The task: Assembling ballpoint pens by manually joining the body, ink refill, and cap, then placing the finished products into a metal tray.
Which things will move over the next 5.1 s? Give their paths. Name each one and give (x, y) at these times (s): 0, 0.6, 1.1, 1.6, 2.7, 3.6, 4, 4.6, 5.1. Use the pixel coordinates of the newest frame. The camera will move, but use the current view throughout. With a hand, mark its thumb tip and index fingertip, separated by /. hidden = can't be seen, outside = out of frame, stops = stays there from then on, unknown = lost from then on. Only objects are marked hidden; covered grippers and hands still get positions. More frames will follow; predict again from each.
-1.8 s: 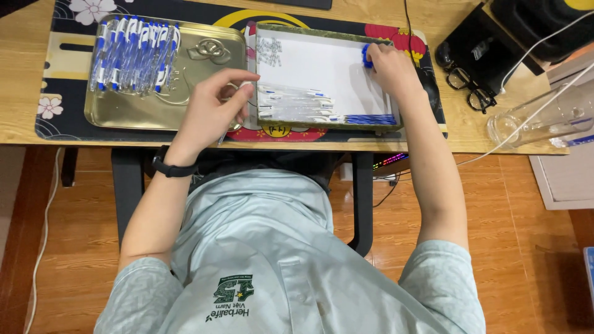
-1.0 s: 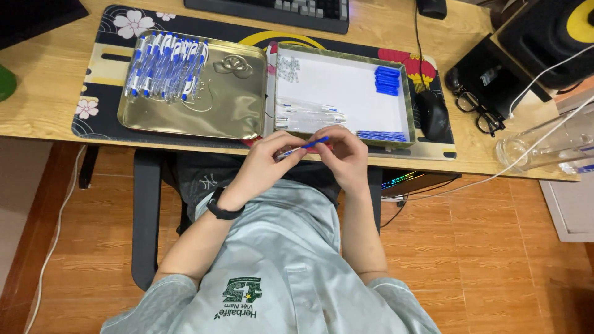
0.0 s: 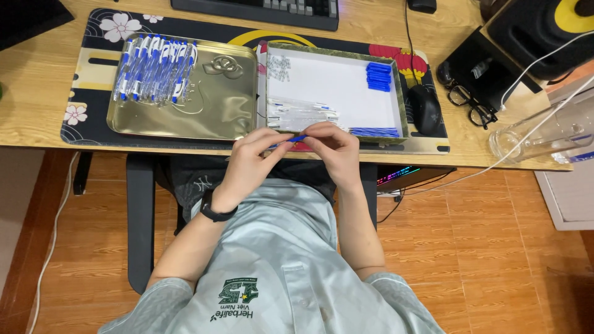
clear pen barrel with white clip: (269, 148) (273, 141) (274, 141) (272, 138) (238, 106) hidden hidden hidden hidden
blue pen cap: (297, 139) (302, 135) (297, 136) (290, 134) (259, 92) hidden hidden hidden hidden
left hand: (288, 144)/(294, 138) (281, 145)/(289, 135) (280, 143)/(287, 135) (276, 140)/(282, 133) (244, 106)/(244, 97) (185, 51)/(173, 51) (190, 50)/(178, 46) (210, 51)/(205, 53) (220, 54)/(215, 63)
right hand: (304, 139)/(306, 134) (307, 135)/(310, 129) (299, 139)/(301, 132) (293, 140)/(293, 129) (318, 130)/(310, 120) (321, 96)/(313, 93) (307, 96)/(306, 98) (307, 97)/(303, 99) (299, 97)/(298, 97)

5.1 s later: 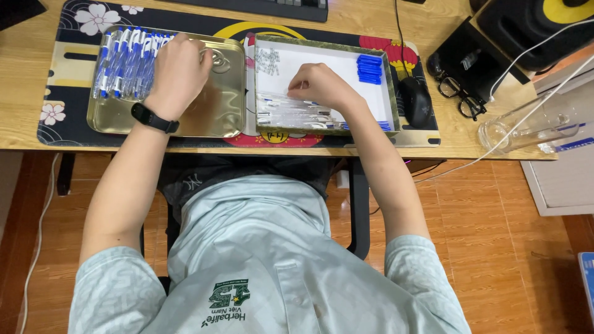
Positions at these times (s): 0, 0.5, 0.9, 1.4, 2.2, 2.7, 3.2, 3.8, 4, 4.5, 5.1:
clear pen barrel with white clip: (295, 96) (297, 88) (278, 71) (209, 70) (198, 49) (222, 67) (253, 73) (264, 84) (266, 86) (250, 78) (246, 78)
small metal spring: hidden hidden hidden hidden hidden hidden (317, 63) (296, 81) (297, 84) hidden hidden
left hand: (207, 51)/(202, 61) (218, 58)/(212, 64) (265, 61)/(272, 51) (210, 46)/(229, 40) (203, 59)/(203, 32) (230, 73)/(235, 63) (259, 81)/(265, 67) (267, 86)/(274, 79) (268, 89)/(276, 84) (261, 82)/(262, 67) (256, 82)/(256, 68)
right hand: (292, 95)/(290, 95) (305, 88)/(300, 92) (279, 69)/(277, 71) (278, 72)/(275, 72) (297, 73)/(291, 81) (317, 81)/(315, 81) (317, 71)/(316, 66) (301, 81)/(296, 81) (301, 84)/(298, 83) (349, 112)/(351, 109) (363, 124)/(362, 127)

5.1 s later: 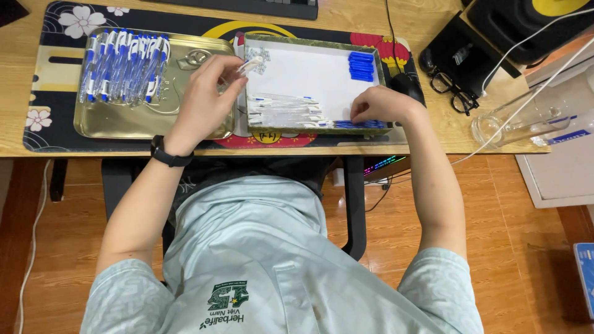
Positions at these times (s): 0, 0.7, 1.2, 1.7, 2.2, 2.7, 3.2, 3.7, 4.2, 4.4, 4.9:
clear pen barrel with white clip: (234, 76) (231, 76) (247, 72) (248, 74) (253, 74) (250, 76) (249, 78) (249, 82) (250, 82) (249, 82) (256, 81)
blue ink refill: (357, 122) (357, 108) (324, 67) (314, 69) (308, 64) hidden hidden hidden hidden hidden hidden
blue pen cap: hidden hidden hidden hidden hidden (359, 76) (340, 86) (297, 66) (296, 66) (293, 67) (290, 75)
left hand: (244, 80)/(244, 66) (245, 78)/(244, 65) (259, 75)/(259, 68) (258, 77)/(259, 69) (265, 78)/(265, 68) (265, 76)/(263, 66) (263, 80)/(263, 71) stops
right hand: (355, 121)/(354, 124) (354, 106)/(353, 111) (325, 67)/(319, 66) (313, 69)/(310, 71) (315, 66)/(306, 45) (358, 80)/(359, 77) (347, 86)/(338, 75) (311, 63)/(309, 55) (305, 66)/(305, 59) (303, 67)/(302, 61) (291, 78)/(289, 70)

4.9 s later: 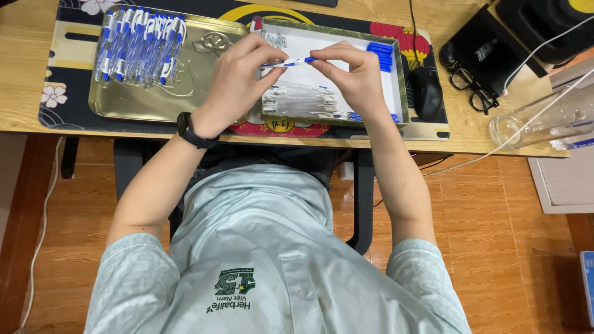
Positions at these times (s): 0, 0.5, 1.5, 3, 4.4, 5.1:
clear pen barrel with white clip: (275, 65) (278, 78) (276, 124) (181, 17) hidden hidden
blue pen cap: (310, 59) (307, 77) (303, 125) outside hidden hidden
left hand: (282, 66)/(283, 58) (284, 82)/(288, 74) (275, 121)/(287, 116) (183, 27)/(183, 10) (177, 57)/(189, 50) (215, 68)/(233, 55)
right hand: (311, 63)/(310, 55) (307, 82)/(306, 74) (308, 121)/(293, 118) (333, 108)/(318, 110) (312, 83)/(304, 84) (306, 75)/(302, 76)

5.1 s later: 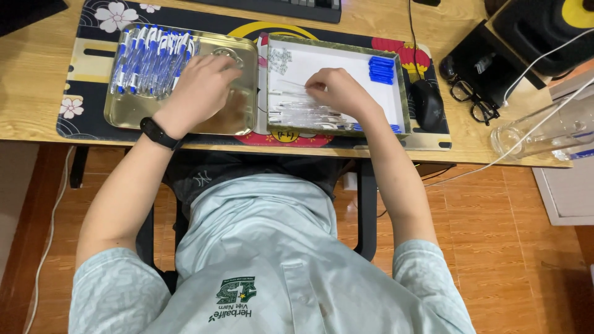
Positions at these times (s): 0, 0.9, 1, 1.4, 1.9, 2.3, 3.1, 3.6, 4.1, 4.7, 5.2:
clear pen barrel with white clip: (304, 87) (221, 67) (223, 68) (229, 78) (237, 81) (240, 84) (245, 87) (250, 82) (270, 57) (264, 47) (266, 50)
small metal spring: hidden hidden hidden hidden hidden hidden hidden (304, 55) (328, 50) (311, 59) (313, 56)
left hand: (224, 83)/(241, 72) (219, 52)/(226, 63) (221, 53)/(231, 64) (232, 59)/(245, 70) (242, 65)/(254, 76) (245, 67)/(256, 80) (251, 73)/(262, 84) (249, 71)/(263, 81) (279, 65)/(278, 59) (265, 49)/(265, 41) (268, 55)/(270, 45)
right hand: (311, 90)/(306, 91) (295, 86)/(294, 90) (298, 73)/(295, 72) (295, 60)/(288, 56) (295, 59)/(293, 54) (298, 57)/(296, 55) (293, 65)/(295, 59) (306, 62)/(303, 55) (328, 53)/(334, 37) (316, 60)/(316, 54) (321, 57)/(319, 50)

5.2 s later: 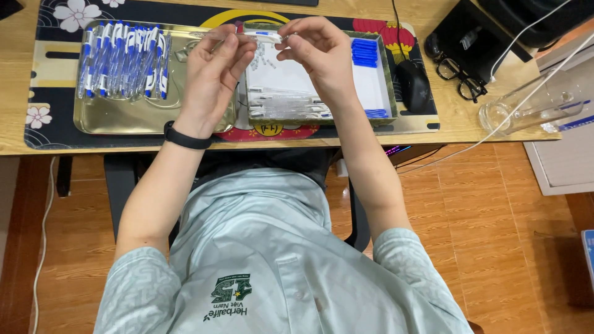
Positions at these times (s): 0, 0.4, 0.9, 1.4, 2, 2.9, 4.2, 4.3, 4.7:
clear pen barrel with white clip: (232, 36) (237, 38) (235, 68) (231, 79) (227, 73) (245, 75) (235, 78) (234, 78) (234, 73)
blue ink refill: hidden hidden hidden (363, 112) (360, 78) (312, 79) (232, 78) (232, 78) (231, 73)
left hand: (235, 42)/(236, 31) (239, 44)/(241, 32) (235, 68)/(234, 59) (229, 77)/(231, 69) (224, 71)/(229, 58) (248, 76)/(251, 61) (230, 78)/(238, 65) (230, 78)/(238, 64) (231, 73)/(238, 60)
right hand: (290, 40)/(289, 33) (283, 46)/(284, 32) (346, 100)/(346, 97) (360, 114)/(356, 112) (357, 83)/(351, 71) (304, 83)/(298, 79) (365, 64)/(364, 64) (364, 63)/(363, 64) (359, 75)/(357, 64)

